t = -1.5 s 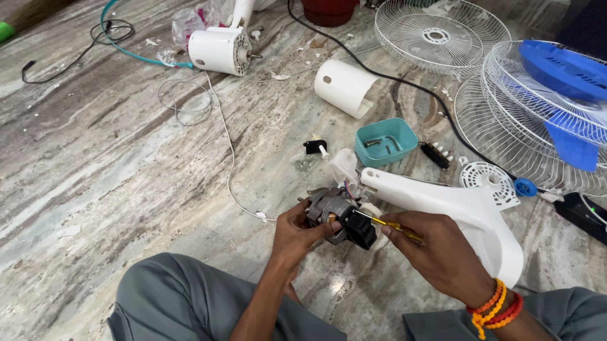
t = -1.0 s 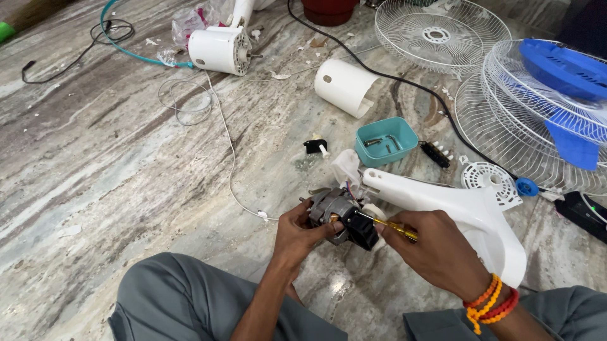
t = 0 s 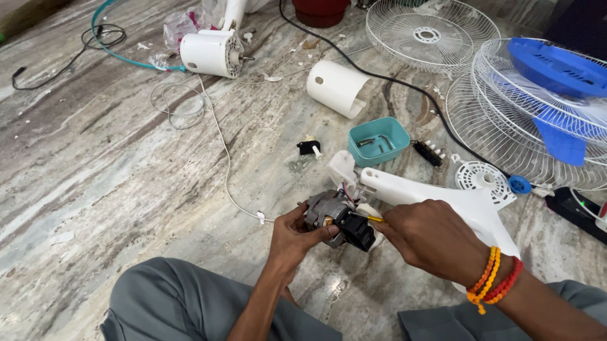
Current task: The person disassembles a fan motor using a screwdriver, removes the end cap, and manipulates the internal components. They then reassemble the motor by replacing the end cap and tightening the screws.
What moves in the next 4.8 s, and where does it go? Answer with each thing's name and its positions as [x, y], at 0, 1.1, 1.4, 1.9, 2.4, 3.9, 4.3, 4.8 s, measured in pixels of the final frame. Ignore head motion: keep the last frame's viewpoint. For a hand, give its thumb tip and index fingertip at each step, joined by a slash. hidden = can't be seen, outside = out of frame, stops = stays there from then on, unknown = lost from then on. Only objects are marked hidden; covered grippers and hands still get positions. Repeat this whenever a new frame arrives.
left hand: [334, 229]/[315, 202] [334, 228]/[326, 205] [334, 229]/[326, 207] [337, 225]/[329, 207] [339, 231]/[329, 203] [341, 233]/[327, 206] [343, 234]/[332, 207] [340, 231]/[324, 210]
right hand: [376, 230]/[395, 233] [379, 228]/[394, 229] [396, 229]/[389, 217] [375, 214]/[395, 225] [379, 226]/[392, 232] [379, 229]/[389, 245] [393, 240]/[394, 237] [382, 238]/[389, 234]

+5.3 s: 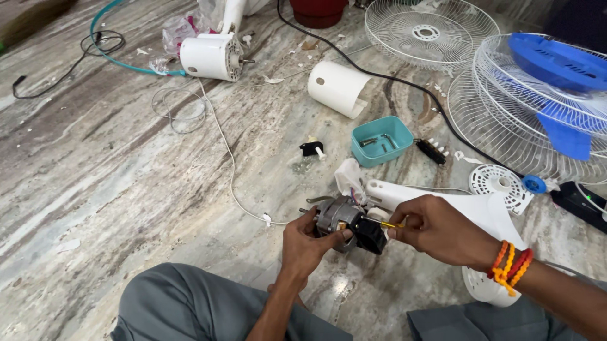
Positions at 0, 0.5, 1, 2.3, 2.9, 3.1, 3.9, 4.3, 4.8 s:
yellow-handled screwdriver: [388, 224] [391, 227] [387, 227] [386, 237] [383, 241] [381, 242] [379, 241] stops
left hand: [348, 234]/[334, 210] [347, 234]/[329, 209] [350, 236]/[331, 208] [348, 235]/[318, 212] [348, 236]/[321, 214] [348, 237]/[318, 213] [348, 239]/[316, 212] [351, 241]/[320, 215] [347, 242]/[313, 213]
right hand: [387, 235]/[393, 236] [395, 240]/[402, 235] [385, 229]/[399, 246] [386, 242]/[397, 246] [389, 240]/[394, 256] [386, 239]/[393, 259] [384, 237]/[391, 260] [381, 239]/[390, 260] [376, 246]/[393, 258]

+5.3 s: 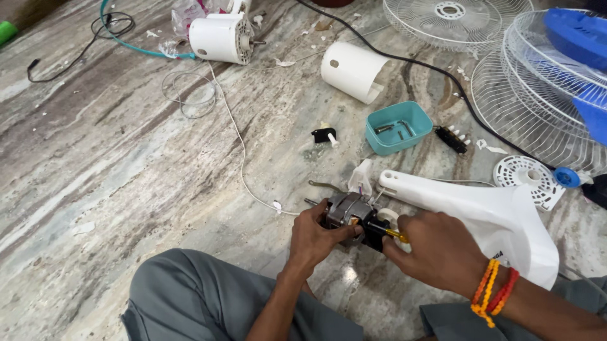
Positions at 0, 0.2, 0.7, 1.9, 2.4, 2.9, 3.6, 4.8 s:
right hand: [391, 245]/[413, 246] [393, 242]/[402, 240] [394, 242]/[410, 237] [396, 237]/[405, 240] [398, 232]/[410, 248] [395, 233]/[404, 243] [395, 233]/[404, 233] [397, 233]/[403, 240]

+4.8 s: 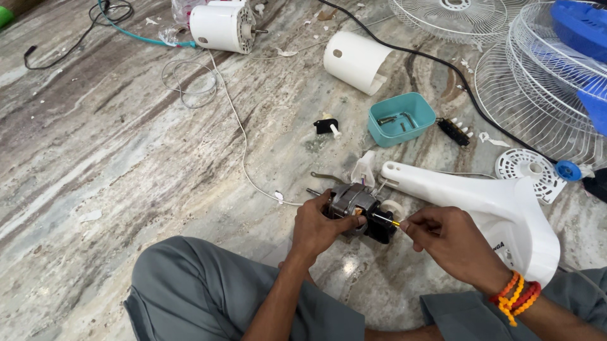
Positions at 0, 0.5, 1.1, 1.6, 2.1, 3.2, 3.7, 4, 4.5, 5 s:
yellow-handled screwdriver: [397, 224] [397, 226] [399, 225] [397, 225] [399, 224] [407, 217] [382, 208] [377, 204] [380, 206] [383, 205]
right hand: [400, 226]/[406, 233] [402, 227]/[406, 232] [405, 226]/[407, 236] [401, 226]/[403, 232] [399, 230]/[409, 231] [406, 230]/[406, 230] [375, 219]/[386, 221] stops

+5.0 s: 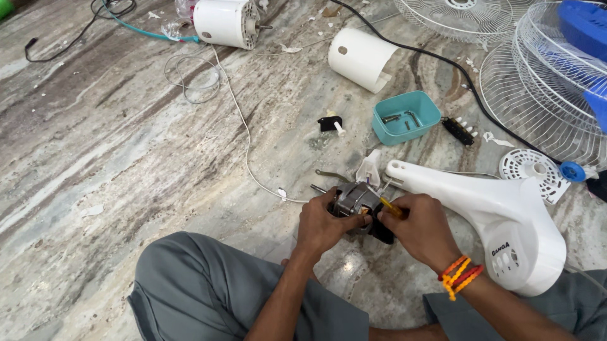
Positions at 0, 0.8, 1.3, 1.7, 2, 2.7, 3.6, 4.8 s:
yellow-handled screwdriver: [387, 204] [418, 189] [426, 202] [430, 119] [394, 110] [339, 102] [426, 182] [389, 215]
left hand: [371, 221]/[339, 195] [366, 219]/[336, 194] [365, 220]/[340, 198] [367, 223]/[347, 202] [367, 221]/[338, 189] [346, 225]/[335, 201] [372, 218]/[353, 200] [365, 218]/[339, 209]
right hand: [383, 217]/[392, 219] [407, 212]/[409, 208] [421, 217]/[425, 208] [421, 134]/[422, 131] [391, 122]/[395, 117] [347, 102]/[347, 102] [393, 189]/[408, 197] [387, 223]/[397, 218]

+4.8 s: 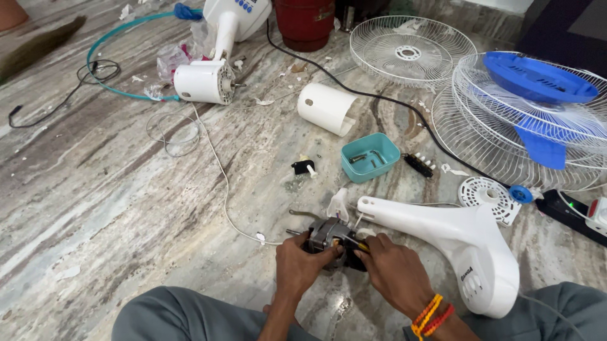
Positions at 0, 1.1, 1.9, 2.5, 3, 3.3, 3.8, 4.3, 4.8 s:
yellow-handled screwdriver: [360, 244] [375, 249] [374, 246] [371, 250] [371, 245] [369, 246] [370, 248] [373, 250] [378, 249]
left hand: [338, 249]/[315, 243] [336, 252]/[317, 242] [336, 256]/[319, 220] [337, 257]/[330, 219] stops
right hand: [359, 252]/[368, 247] [381, 252]/[386, 264] [376, 243]/[383, 264] [376, 253]/[381, 259] [376, 244]/[388, 271] [370, 246]/[382, 265] [393, 264]/[392, 254] [380, 249]/[397, 261] [379, 258]/[383, 253]

